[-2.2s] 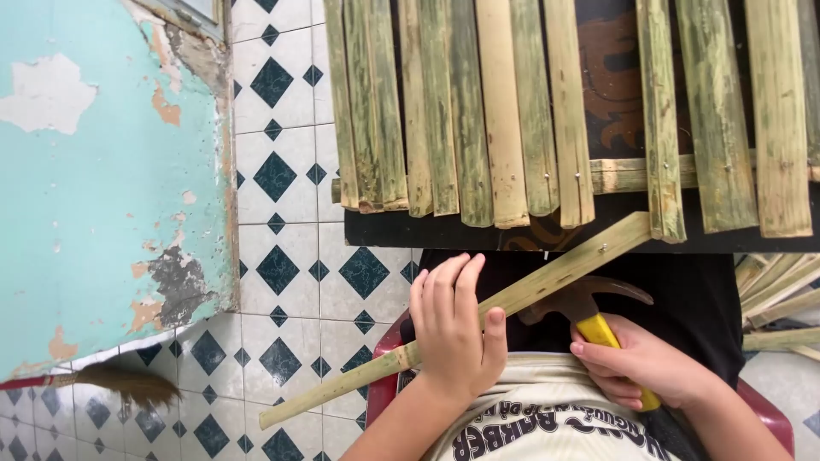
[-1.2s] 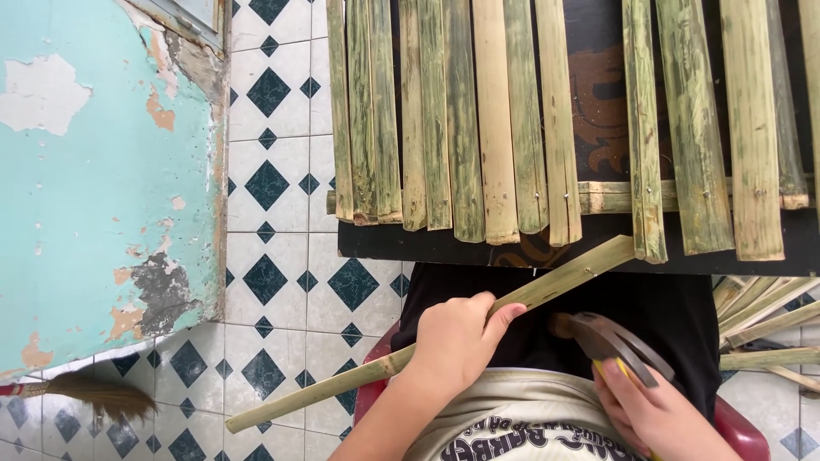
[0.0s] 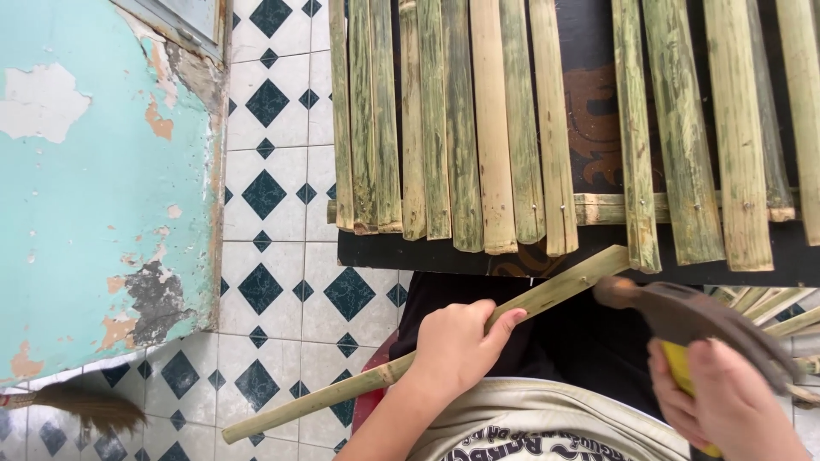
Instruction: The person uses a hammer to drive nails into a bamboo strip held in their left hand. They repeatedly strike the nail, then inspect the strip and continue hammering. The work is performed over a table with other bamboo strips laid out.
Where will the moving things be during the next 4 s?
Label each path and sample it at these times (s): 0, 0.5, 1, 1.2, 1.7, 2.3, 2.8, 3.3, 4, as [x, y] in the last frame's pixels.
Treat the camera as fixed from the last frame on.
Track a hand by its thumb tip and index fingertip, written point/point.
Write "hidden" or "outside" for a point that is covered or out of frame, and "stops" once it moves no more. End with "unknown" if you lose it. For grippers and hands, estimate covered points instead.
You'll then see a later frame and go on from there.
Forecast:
long split bamboo strip: [428, 355] [427, 353] [440, 335] [441, 335] [445, 359] [435, 370] [438, 366] stops
claw hammer with yellow handle: [679, 352] [675, 343] [677, 346] [684, 357] [650, 374] [589, 367] [579, 375] [651, 352] [671, 350]
small metal nail: [583, 279] [583, 278] [591, 281] [588, 282] [569, 268] [565, 270] [562, 272] [567, 281] [574, 294]
right hand: [689, 335]/[649, 383] [687, 315]/[656, 371] [667, 331]/[628, 362] [682, 342]/[638, 351] [627, 377]/[621, 369] [580, 377]/[598, 391] [573, 385]/[591, 395] [640, 354]/[624, 366] [682, 321]/[654, 386]

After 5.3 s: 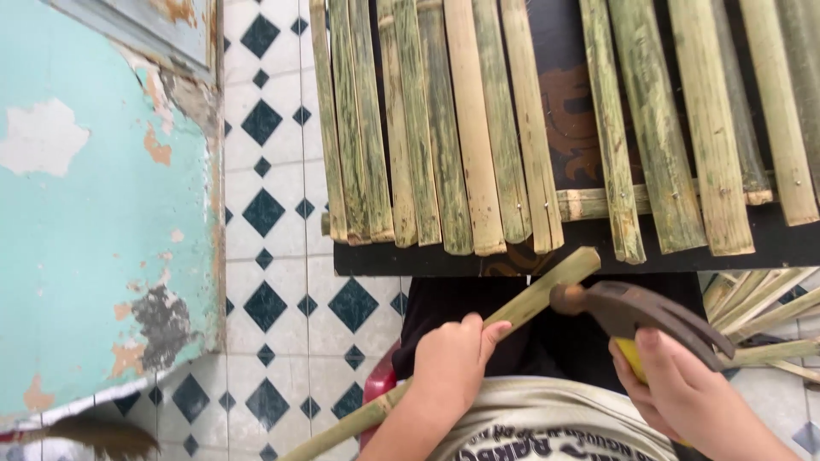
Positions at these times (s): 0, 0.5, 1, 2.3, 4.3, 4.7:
long split bamboo strip: [438, 370] [438, 381] [428, 379] [431, 381] [422, 377] [423, 379]
claw hammer with yellow handle: [635, 338] [660, 350] [583, 390] [583, 366] [718, 386] [685, 393]
left hand: [507, 327]/[476, 349] [508, 330]/[478, 353] [507, 327]/[478, 354] [508, 323]/[480, 353] [488, 318]/[479, 353] [487, 318]/[477, 353]
right hand: [645, 320]/[613, 370] [656, 344]/[632, 351] [579, 421]/[593, 411] [564, 390]/[606, 390] [767, 380]/[721, 372] [667, 385]/[670, 424]

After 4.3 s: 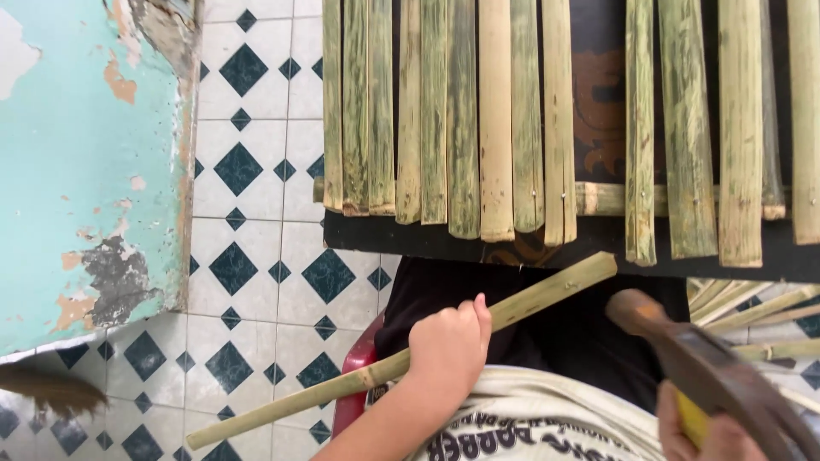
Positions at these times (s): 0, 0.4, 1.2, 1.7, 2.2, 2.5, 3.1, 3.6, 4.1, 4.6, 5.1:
claw hammer with yellow handle: [694, 391] [676, 398] [648, 351] [670, 357] [574, 399] [594, 383] [578, 376] [546, 409] [560, 402] [571, 388] [589, 375]
small metal nail: [569, 284] [569, 289] [571, 287] [574, 299] [572, 301] [577, 297] [582, 292] [580, 295] [579, 299] [586, 304] hidden
right hand: [744, 389]/[697, 377] [664, 390]/[653, 426] [668, 359]/[648, 398] [718, 334]/[655, 375] [572, 418]/[593, 428] [587, 400]/[615, 419] [570, 392]/[604, 408] [550, 417]/[585, 421] [567, 407]/[593, 423] [569, 403]/[603, 418] [580, 390]/[616, 416]

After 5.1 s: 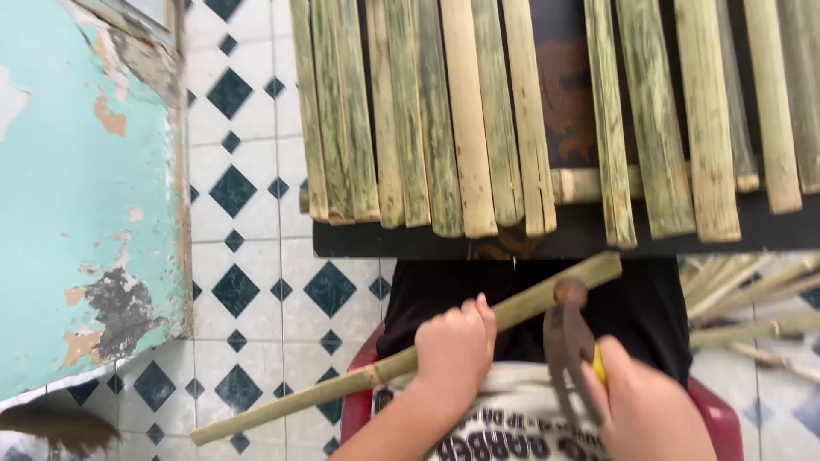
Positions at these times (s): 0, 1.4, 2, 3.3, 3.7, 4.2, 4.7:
long split bamboo strip: [413, 357] [403, 340] [437, 314] [409, 335] [391, 331] [387, 337] [385, 395]
claw hammer with yellow handle: [583, 356] [594, 383] [595, 370] [591, 316] [616, 334] [604, 330] [649, 343]
left hand: [484, 298]/[475, 330] [501, 323]/[464, 322] [483, 308]/[452, 332] [493, 358]/[440, 352] [491, 356]/[443, 350] [504, 357]/[462, 354] [514, 369]/[481, 375]
right hand: [575, 372]/[612, 395] [562, 384]/[553, 380] [565, 368]/[551, 347] [576, 328]/[615, 334] [607, 358]/[640, 348] [591, 352]/[627, 348] [633, 363]/[682, 377]

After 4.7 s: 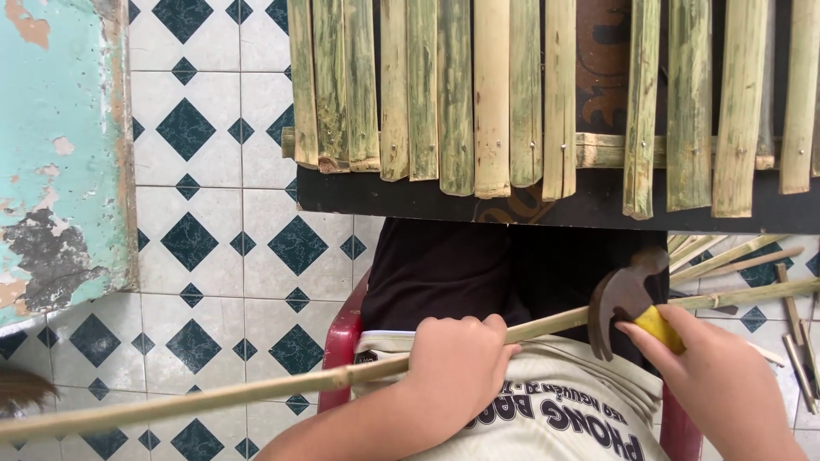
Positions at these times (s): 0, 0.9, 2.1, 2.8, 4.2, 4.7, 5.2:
long split bamboo strip: [378, 370] [397, 354] [407, 352] [414, 348] [408, 351] [407, 350] [410, 332]
claw hammer with yellow handle: [644, 318] [634, 320] [606, 344] [651, 293] [613, 291] [619, 296] [611, 302]
left hand: [514, 343]/[479, 348] [515, 310]/[471, 322] [524, 312]/[473, 330] [523, 341]/[471, 343] [517, 343]/[473, 348] [517, 342]/[471, 348] [513, 348]/[465, 341]
right hand: [627, 336]/[673, 350] [623, 337]/[614, 327] [583, 366]/[601, 369] [591, 304]/[603, 306] [583, 299]/[586, 294] [589, 299]/[587, 300] [581, 306]/[577, 307]

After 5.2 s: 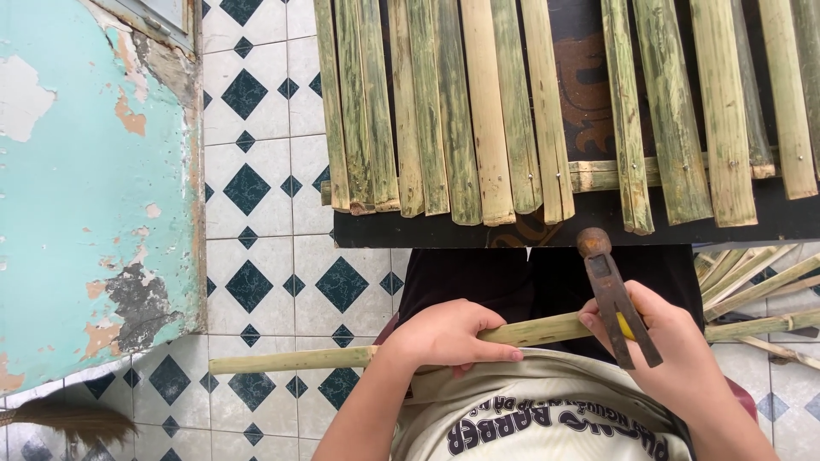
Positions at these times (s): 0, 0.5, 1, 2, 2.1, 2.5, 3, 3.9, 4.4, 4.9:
long split bamboo strip: [429, 346] [433, 346] [434, 345] [445, 338] [444, 337] [448, 337] [444, 337] [427, 340] stops
left hand: [524, 358]/[479, 353] [523, 358]/[481, 356] [524, 358]/[480, 354] [530, 352]/[477, 344] [531, 353]/[478, 345] [532, 355]/[478, 345] [532, 351]/[479, 346] [528, 344]/[486, 351] stops
right hand: [591, 318]/[589, 320] [594, 321]/[596, 320] [615, 337]/[591, 323] [596, 322]/[600, 319] [598, 325]/[598, 319] [594, 337]/[595, 331] [585, 344]/[582, 329] [598, 328]/[602, 318] [597, 332]/[585, 317] [581, 330]/[580, 316]

